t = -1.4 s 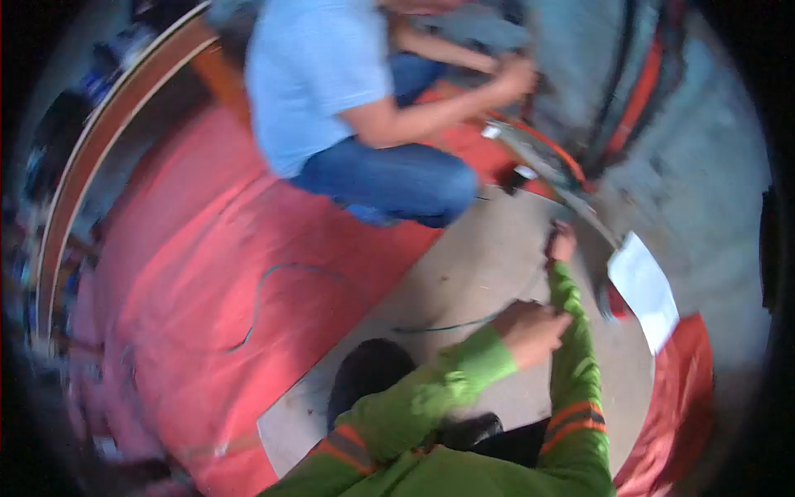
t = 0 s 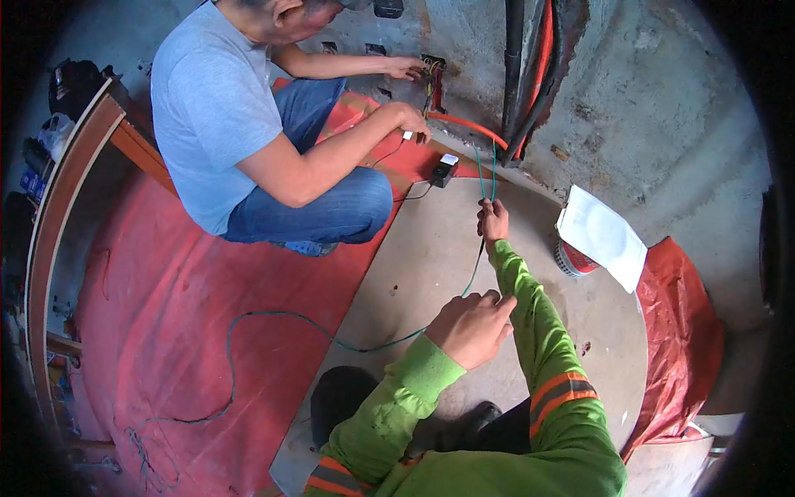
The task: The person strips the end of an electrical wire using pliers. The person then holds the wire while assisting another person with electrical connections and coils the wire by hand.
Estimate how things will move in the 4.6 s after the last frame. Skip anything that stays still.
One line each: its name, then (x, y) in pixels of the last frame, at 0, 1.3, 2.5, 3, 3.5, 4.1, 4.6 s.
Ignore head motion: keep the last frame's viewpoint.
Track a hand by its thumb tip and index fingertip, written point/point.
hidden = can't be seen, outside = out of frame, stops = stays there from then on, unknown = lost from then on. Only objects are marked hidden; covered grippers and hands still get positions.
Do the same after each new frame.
green electrical wire: (479, 255) (481, 254) (481, 253) (482, 251) (481, 251) (479, 251) (492, 266)
right hand: (486, 198)/(480, 205) (485, 199)/(479, 205) (486, 200)/(481, 205) (487, 199)/(481, 206) (486, 200)/(480, 206) (483, 203)/(479, 208) (480, 229)/(478, 232)

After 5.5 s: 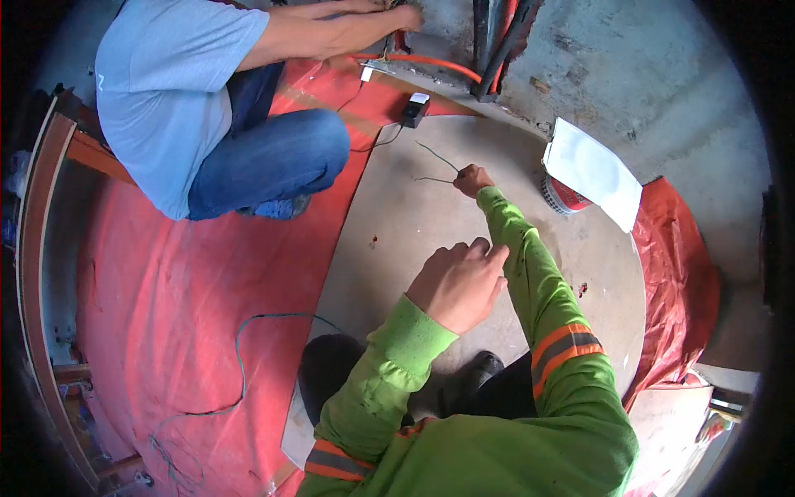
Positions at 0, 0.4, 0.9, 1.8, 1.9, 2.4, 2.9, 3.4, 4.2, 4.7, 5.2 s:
green electrical wire: (455, 171) (453, 171) (450, 169) (464, 207) (462, 209) (460, 199) (450, 184) (414, 173) (363, 240) (342, 276) (334, 201)
left hand: (497, 281)/(498, 255) (494, 280)/(495, 255) (494, 281)/(493, 257) (491, 276)/(485, 251) (489, 275)/(484, 251) (480, 271)/(477, 247) (455, 205)/(450, 187) (408, 111)/(408, 101) (380, 151)/(395, 142) (370, 153)/(384, 139) (247, 130)/(273, 101)
right hand: (455, 182)/(457, 180) (454, 181)/(457, 180) (451, 180)/(454, 178) (454, 163)/(454, 168) (455, 162)/(454, 169) (458, 151)/(454, 156) (457, 124)/(449, 130) (404, 187)/(396, 201) (403, 110)/(394, 111) (396, 100)/(388, 103) (356, 214)/(355, 231)

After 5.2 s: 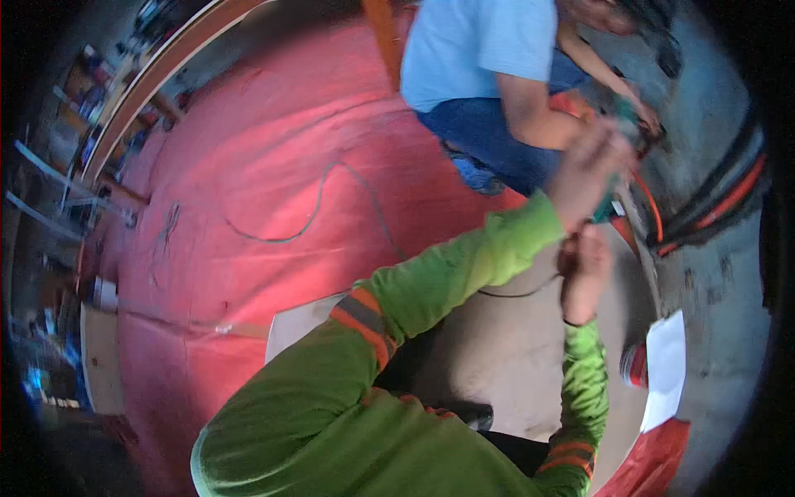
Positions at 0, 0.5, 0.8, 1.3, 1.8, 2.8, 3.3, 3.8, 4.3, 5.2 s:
green electrical wire: (601, 214) (643, 316) (624, 260) (635, 267) (648, 233) (595, 183) (604, 143) (608, 194) (603, 217) (654, 167)
left hand: (622, 144)/(630, 144) (602, 336)/(603, 326) (574, 264)/(571, 259) (567, 217)/(559, 213) (568, 191)/(577, 186) (568, 156)/(572, 171) (551, 127)/(550, 158) (591, 174)/(562, 202) (595, 207)/(564, 221) (599, 144)/(585, 183)

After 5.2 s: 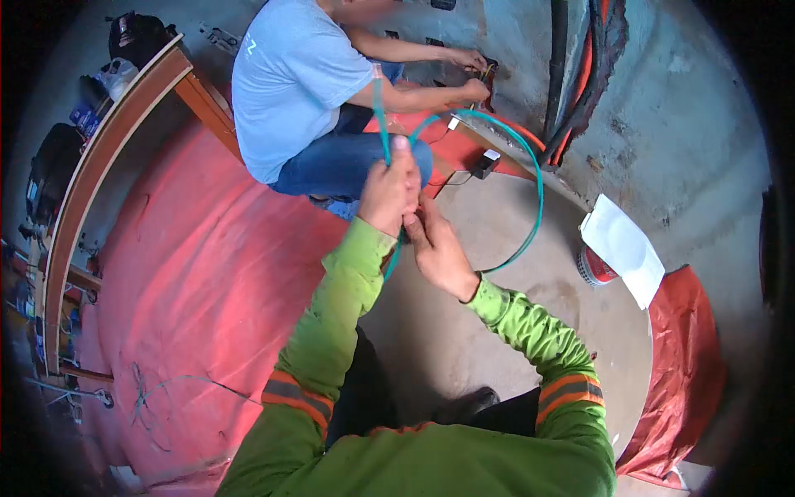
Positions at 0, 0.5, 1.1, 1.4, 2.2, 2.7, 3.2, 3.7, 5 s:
green electrical wire: (453, 113) (389, 138) (430, 108) (482, 220) (477, 243) (401, 221) (412, 234) (401, 237) (431, 213)
left hand: (390, 135)/(399, 172) (351, 132)/(391, 145) (391, 144)/(406, 156) (433, 299)/(428, 247) (277, 334)/(275, 329) (275, 255)/(284, 257) (348, 283)/(353, 274) (403, 264)/(405, 256) (354, 241)/(353, 264)
right hand: (408, 216)/(417, 188) (408, 217)/(417, 184) (413, 227)/(411, 214) (571, 134)/(548, 147) (509, 138)/(498, 140) (419, 239)/(436, 260) (416, 247)/(415, 277) (411, 252)/(410, 284) (382, 313)/(382, 299)

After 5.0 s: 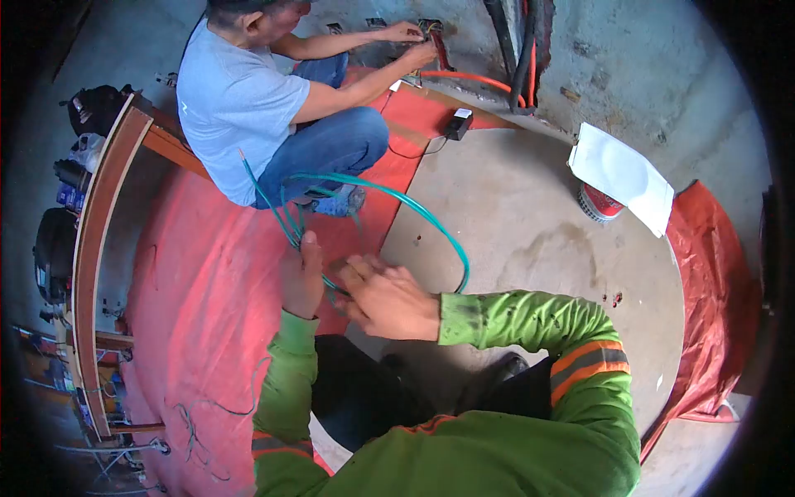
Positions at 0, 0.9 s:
green electrical wire: (379, 189) (328, 188)
left hand: (312, 237)/(320, 259) (284, 246)/(293, 264)
right hand: (350, 302)/(348, 287) (361, 216)/(367, 210)

